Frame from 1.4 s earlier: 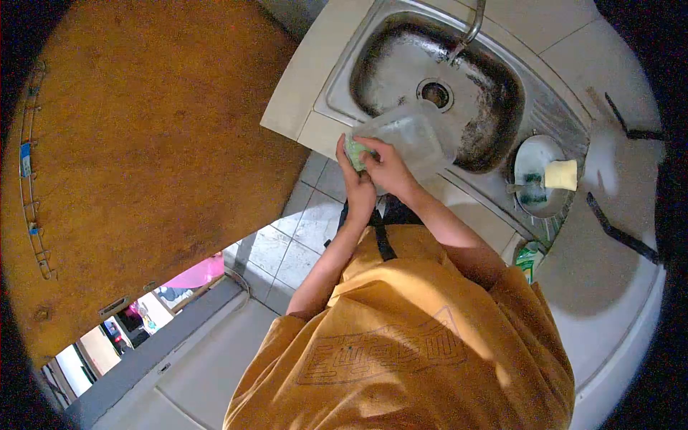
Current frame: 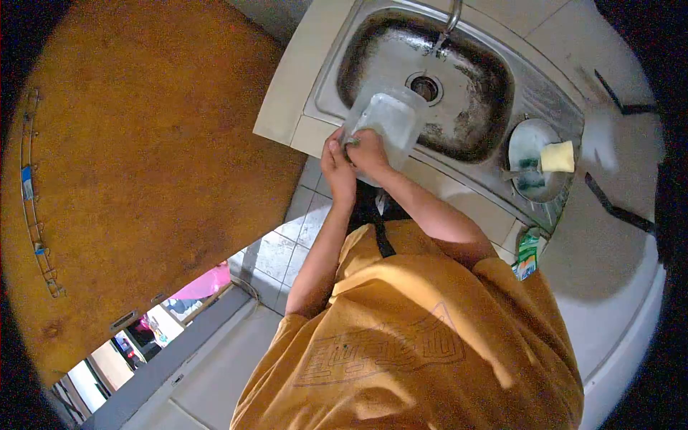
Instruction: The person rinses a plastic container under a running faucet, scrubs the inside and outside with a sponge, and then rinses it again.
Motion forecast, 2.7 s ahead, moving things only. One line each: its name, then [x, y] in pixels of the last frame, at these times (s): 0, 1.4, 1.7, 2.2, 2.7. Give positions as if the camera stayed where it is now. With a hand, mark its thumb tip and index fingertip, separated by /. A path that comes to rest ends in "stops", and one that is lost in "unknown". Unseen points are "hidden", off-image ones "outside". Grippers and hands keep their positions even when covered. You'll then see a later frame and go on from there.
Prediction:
clear plastic container: [385, 129] [324, 140] [343, 127] [373, 164] [361, 124]
green sponge: [351, 144] [302, 163] [314, 143] [342, 203] [335, 149]
left hand: [335, 140]/[344, 130] [280, 164]/[288, 155] [299, 158]/[305, 148] [323, 196]/[332, 182] [319, 140]/[325, 127]
right hand: [350, 146]/[354, 142] [300, 160]/[305, 150] [314, 142]/[318, 132] [350, 214]/[341, 201] [335, 158]/[333, 158]

